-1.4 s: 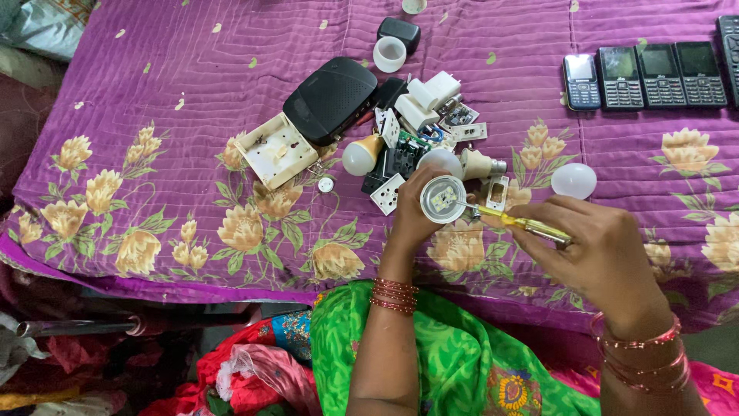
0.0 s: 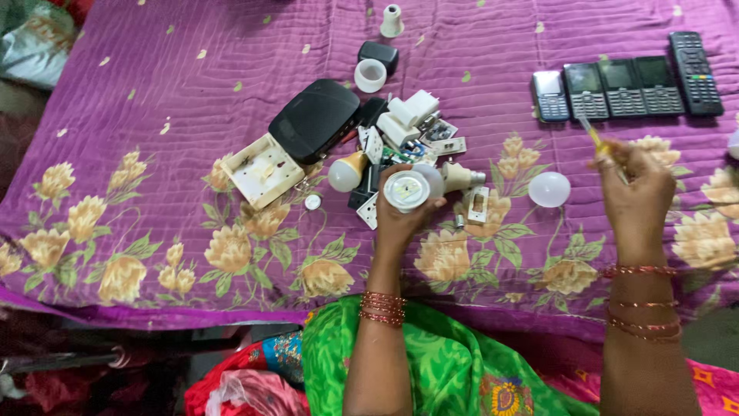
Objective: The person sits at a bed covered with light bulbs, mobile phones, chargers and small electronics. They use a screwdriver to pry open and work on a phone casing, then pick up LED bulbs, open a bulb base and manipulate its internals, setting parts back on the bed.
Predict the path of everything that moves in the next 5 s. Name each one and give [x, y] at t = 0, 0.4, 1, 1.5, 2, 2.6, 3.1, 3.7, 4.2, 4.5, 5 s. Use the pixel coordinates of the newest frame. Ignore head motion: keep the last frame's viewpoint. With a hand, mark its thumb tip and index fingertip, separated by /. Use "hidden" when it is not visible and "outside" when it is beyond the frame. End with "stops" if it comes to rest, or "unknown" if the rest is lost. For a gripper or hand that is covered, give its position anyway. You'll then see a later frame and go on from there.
white LED bulb body: [406, 191] [412, 191] [453, 206] [459, 208] [456, 207] [456, 208] [457, 211] [459, 214] [450, 209] [462, 215] [455, 220]
frosted white bulb dome: [548, 190] [548, 190] [511, 193] [488, 201] [484, 201] [482, 204] [480, 206] [479, 205] [457, 181] [472, 187] [462, 191]
yellow screwdriver: [604, 150] [571, 180] [587, 189] stops
left hand: [444, 202]/[410, 170] [432, 200]/[402, 171] [477, 229]/[456, 179] [478, 228]/[465, 185] [477, 228]/[465, 183] [474, 229]/[467, 184] [469, 233]/[469, 186] [477, 231]/[466, 184] [437, 186]/[446, 174] [448, 189]/[467, 185] [447, 189]/[467, 194]
right hand: [600, 155]/[601, 146] [545, 186]/[556, 168] [532, 176]/[511, 172] [485, 223]/[487, 184] [490, 219]/[482, 182] [486, 221]/[480, 188] [482, 223]/[478, 190] [485, 210]/[475, 189] [457, 241]/[490, 164] [449, 246]/[485, 171] [446, 249]/[468, 178]

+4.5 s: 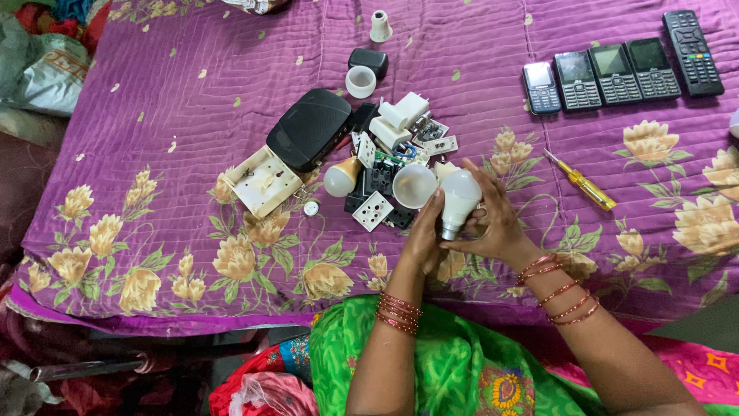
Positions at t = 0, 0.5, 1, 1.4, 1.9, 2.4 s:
frosted white bulb dome: [462, 187] [454, 191] [444, 195] [448, 196] stops
left hand: [438, 191]/[461, 184] [439, 190]/[462, 193] [449, 196]/[448, 184] [446, 196]/[457, 194] [452, 200]/[451, 187] [446, 197]/[460, 193]
right hand: [444, 247]/[471, 171] [442, 250]/[457, 178] stops

